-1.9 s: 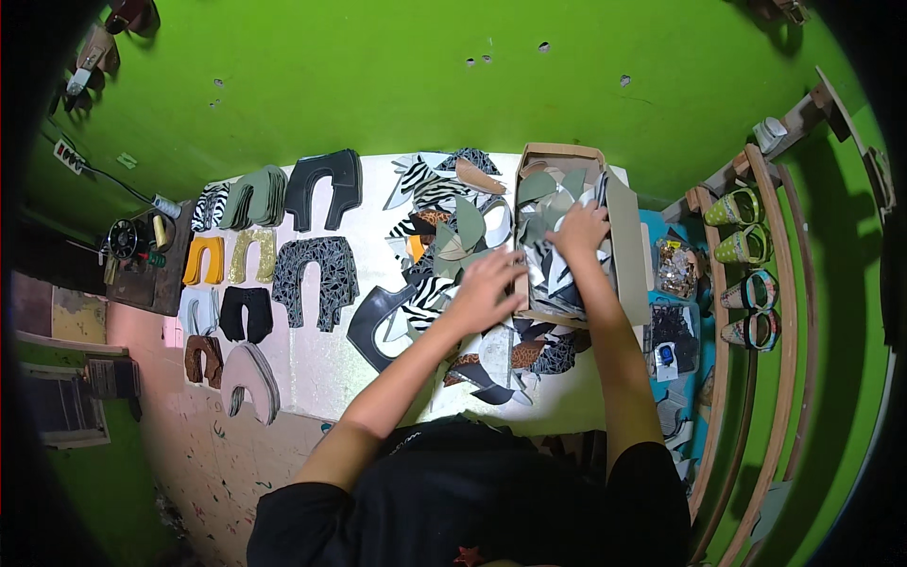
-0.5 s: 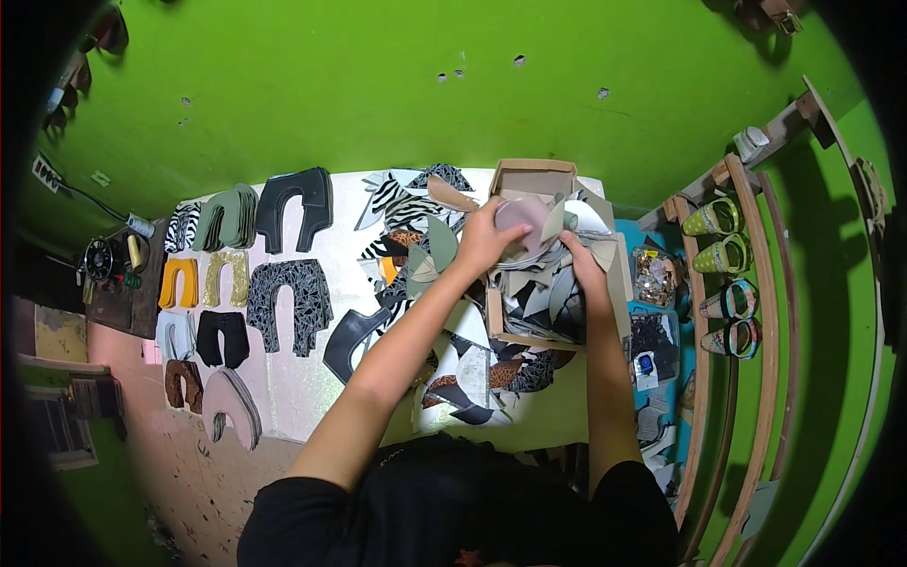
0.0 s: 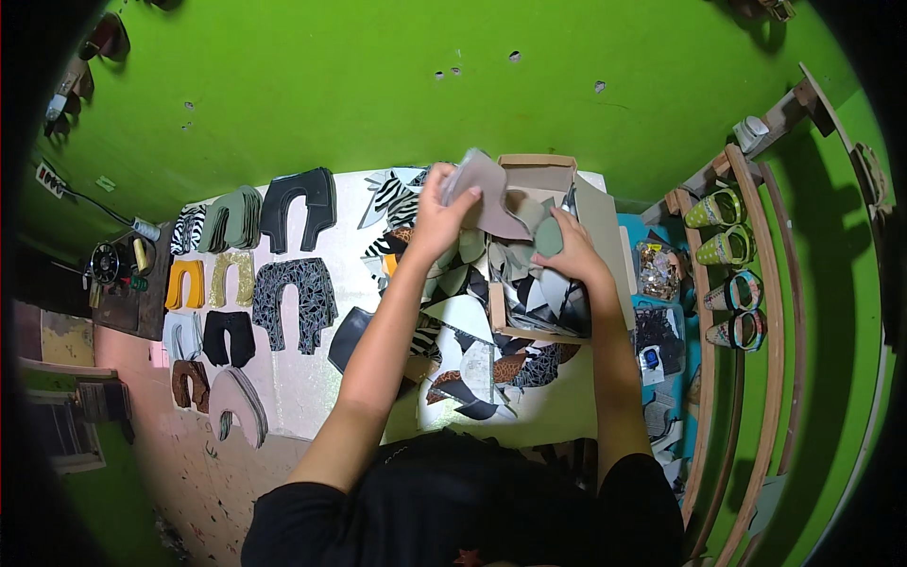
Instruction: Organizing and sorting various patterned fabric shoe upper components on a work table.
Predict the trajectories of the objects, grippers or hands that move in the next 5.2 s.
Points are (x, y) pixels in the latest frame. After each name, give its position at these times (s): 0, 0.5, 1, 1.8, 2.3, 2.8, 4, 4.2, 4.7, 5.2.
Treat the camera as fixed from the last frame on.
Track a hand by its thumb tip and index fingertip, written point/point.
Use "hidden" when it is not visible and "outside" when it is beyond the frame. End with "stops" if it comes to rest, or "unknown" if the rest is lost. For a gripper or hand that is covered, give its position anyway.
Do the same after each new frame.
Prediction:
pink shoe upper with white backing: (485, 191) (405, 280) (392, 295) (393, 296) (413, 292) (401, 281) (367, 323) stops
black leather shoe upper: (351, 340) (351, 340) (351, 340) (351, 340) (351, 340) (351, 340) (371, 383) (373, 385) (347, 375) (347, 375)
grey and black patterned shoe upper: hidden hidden hidden hidden hidden hidden (479, 193) (498, 158) (504, 164) (451, 150)
bunch of olive green fabric pieces: (546, 234) (516, 232) (550, 214) (545, 180) (550, 244) (531, 238) (532, 245) stops
left hand: (479, 189)/(463, 180) (392, 279)/(390, 263) (375, 298)/(350, 280) (518, 336)/(510, 315) (413, 289)/(392, 262) (393, 260)/(391, 248) (364, 368)/(338, 356) (364, 364)/(333, 351) (426, 292)/(420, 264) (430, 334)/(433, 329)
right hand: (536, 259)/(553, 205) (523, 283)/(528, 237) (557, 231)/(581, 206) (552, 195)/(559, 175) (534, 316)/(528, 276) (519, 232)/(535, 181) (500, 177)/(500, 175) (534, 168)/(532, 144) (489, 166)/(518, 143) (454, 163)/(475, 143)

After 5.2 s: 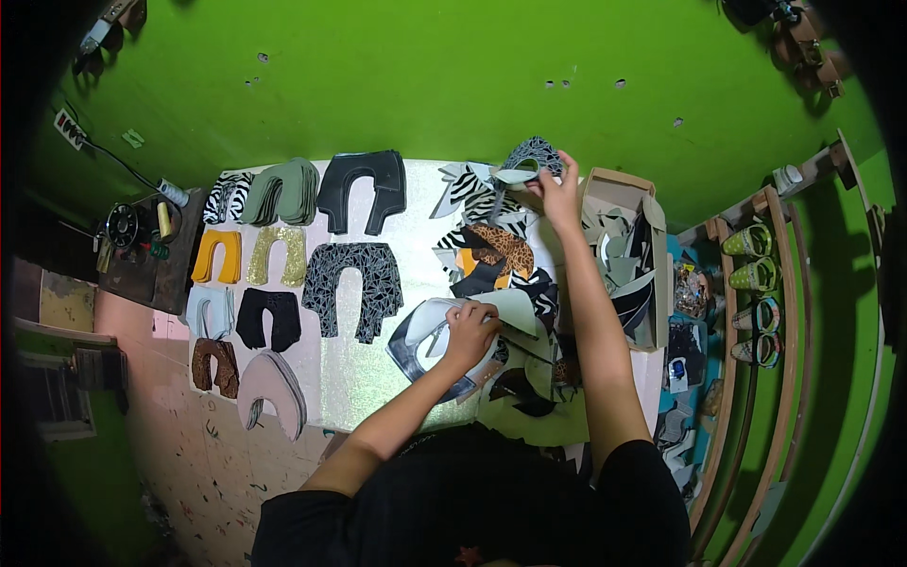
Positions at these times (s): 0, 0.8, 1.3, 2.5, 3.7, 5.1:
pink shoe upper with white backing: (442, 320) (442, 320) (442, 320) (473, 317) (613, 383) (502, 360)
black leather shoe upper: (408, 357) (408, 357) (408, 357) (408, 357) (441, 374) (528, 397)
grey and black patterned shoe upper: (533, 156) (524, 174) stops
brown leopard-print shoe upper: (503, 247) (507, 232) (548, 208) (535, 216) stops
grey and black patterned shoe upper: hidden hidden (489, 295) (477, 239) stops
left hand: (494, 331)/(499, 327) (479, 330)/(486, 325) (483, 309)/(474, 296) (451, 289)/(447, 281) (449, 332)/(451, 319) (472, 345)/(469, 332)
right hand: (540, 170)/(557, 153) (534, 227)/(543, 225) (558, 205)/(569, 189) (484, 329)/(508, 308) (637, 363)/(635, 350) (516, 359)/(541, 337)

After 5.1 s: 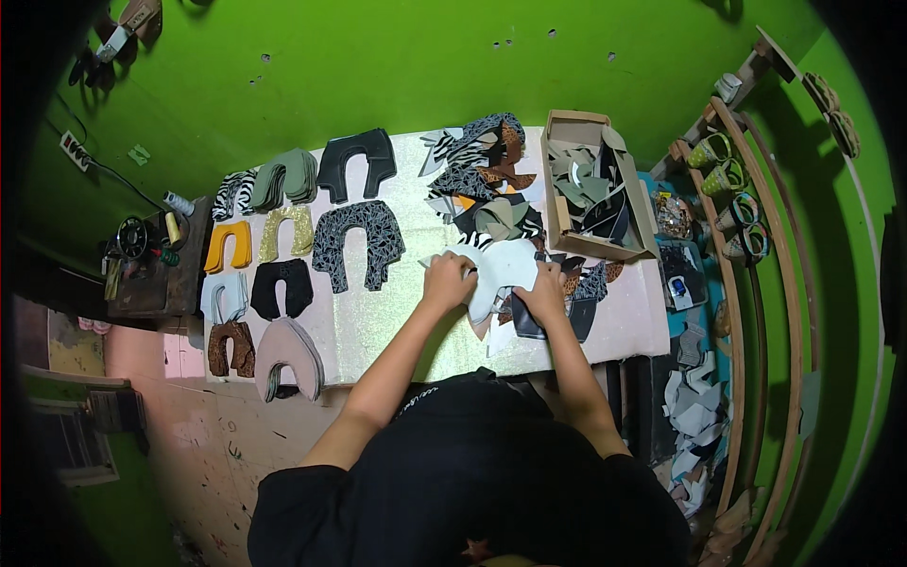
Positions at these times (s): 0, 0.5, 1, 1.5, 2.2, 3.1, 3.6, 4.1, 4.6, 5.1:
pink shoe upper with white backing: (502, 269) (504, 268) (498, 274) (513, 285) (528, 283) (533, 279) (524, 274) (343, 294) (281, 351) (287, 347)
pink shoe upper with white backing: hidden hidden hidden hidden hidden (508, 259) (409, 270) (306, 379) (281, 401) (274, 404)
left hand: (474, 275)/(469, 265) (480, 287)/(475, 278) (479, 286)/(472, 277) (492, 269)/(487, 255) (494, 276)/(482, 257) (496, 273)/(490, 268) (388, 256)/(396, 257) (305, 348)/(301, 321) (273, 366)/(275, 364) (269, 369)/(267, 368)
right hand: (518, 289)/(537, 266) (521, 289)/(536, 266) (508, 264)/(508, 252) (526, 292)/(528, 288) (545, 278)/(554, 274) (556, 272)/(553, 265) (526, 250)/(519, 239) (356, 299)/(370, 287) (277, 351)/(287, 346) (304, 339)/(312, 327)

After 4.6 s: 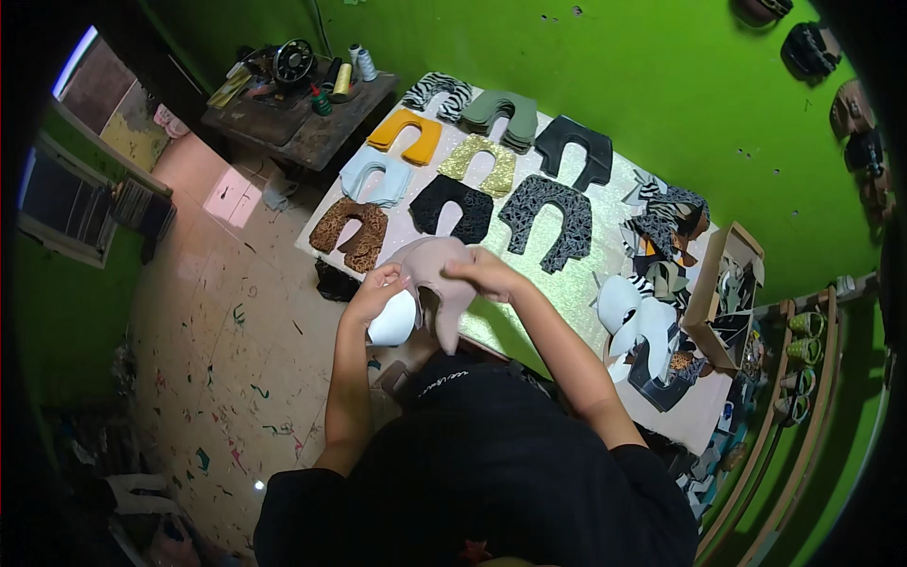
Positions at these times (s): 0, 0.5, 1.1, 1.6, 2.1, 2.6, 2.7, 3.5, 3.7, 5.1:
pink shoe upper with white backing: (439, 272) (422, 267) (423, 267) (420, 254) hidden hidden hidden hidden hidden hidden
pink shoe upper with white backing: (393, 318) (367, 312) (378, 312) (375, 299) (408, 262) (422, 260) (419, 261) (425, 265) (422, 266) (412, 262)
left hand: (409, 280)/(410, 279) (385, 276)/(380, 274) (387, 279)/(376, 276) (375, 268)/(371, 270) (389, 266)/(387, 246) (390, 275)/(392, 270) (387, 272)/(387, 263) (385, 275)/(380, 259) (380, 273)/(375, 258) (608, 299)/(609, 280)
right hand: (445, 272)/(444, 271) (443, 271)/(456, 265) (453, 281)/(460, 269) (416, 287)/(425, 287) (429, 266)/(421, 249) (436, 258)/(438, 245) (439, 266)/(446, 252) (450, 280)/(459, 254) (443, 293)/(460, 264) (652, 292)/(649, 286)

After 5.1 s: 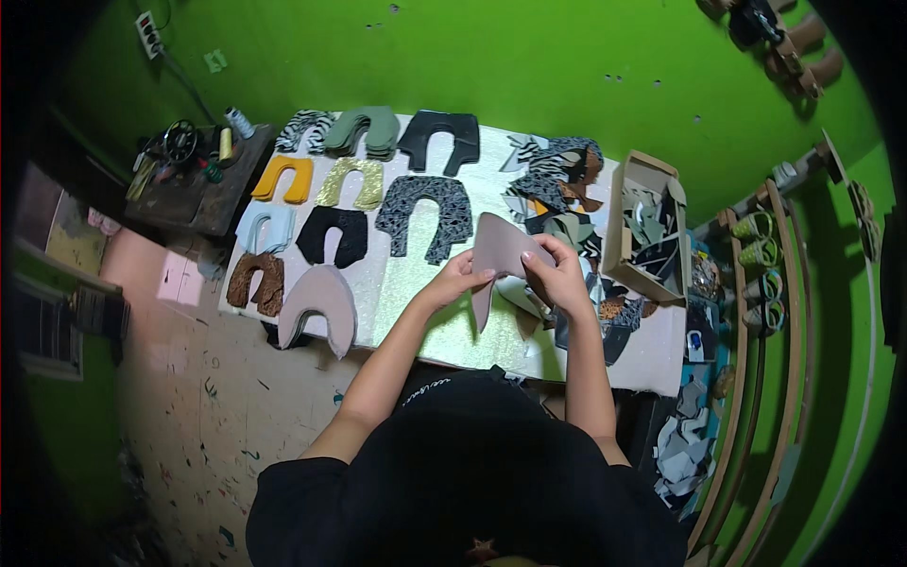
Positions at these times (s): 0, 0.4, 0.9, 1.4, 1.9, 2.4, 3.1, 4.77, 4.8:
pink shoe upper with white backing: (500, 252) (404, 250) (320, 298) (323, 295) (321, 296) (321, 296) (321, 296) hidden hidden
pink shoe upper with white backing: hidden hidden hidden hidden (523, 266) (517, 278) (508, 263) (326, 296) (326, 296)
pink shoe upper with white backing: hidden hidden hidden hidden hidden hidden (521, 286) (474, 260) (474, 260)
left hand: (492, 273)/(494, 253) (373, 277)/(372, 261) (293, 311)/(288, 303) (295, 309)/(288, 297) (401, 277)/(400, 265) (493, 278)/(496, 284) (508, 264)/(513, 265) (294, 316)/(289, 300) (293, 320)/(288, 302)
right hand: (526, 252)/(524, 247) (437, 254)/(440, 245) (348, 309)/(344, 290) (355, 312)/(354, 290) (511, 284)/(535, 271) (534, 280)/(533, 274) (537, 269)/(537, 270) (347, 317)/(354, 282) (346, 320)/(354, 282)

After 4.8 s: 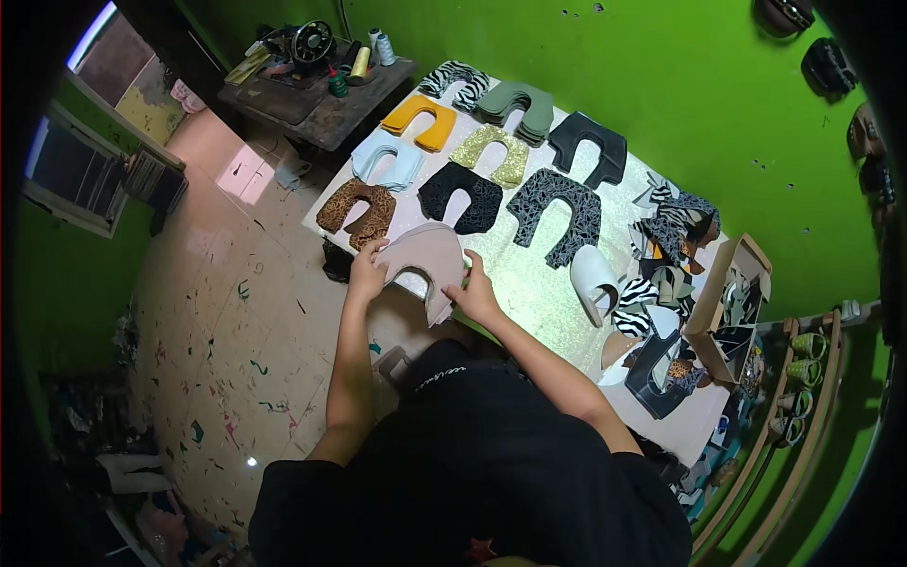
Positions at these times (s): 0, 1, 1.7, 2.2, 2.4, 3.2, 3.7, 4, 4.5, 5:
pink shoe upper with white backing: (591, 278) (591, 278) (584, 269) (532, 242) (495, 252) (424, 251) (431, 253) (419, 252) stops
left hand: (385, 264)/(386, 245) (416, 249)/(407, 235) (533, 285)/(532, 273) (496, 250)/(494, 250) (465, 250)/(460, 236) (391, 256)/(388, 233) (398, 259)/(399, 242) (457, 256)/(458, 240) (561, 302)/(566, 293) (591, 331)/(596, 319)
right hand: (445, 286)/(466, 252) (513, 270)/(528, 251) (591, 285)/(596, 281) (548, 254)/(546, 257) (523, 238)/(497, 260) (450, 273)/(458, 264) (449, 285)/(472, 260) (490, 285)/(506, 271) (613, 328)/(627, 324) (628, 360)/(663, 357)

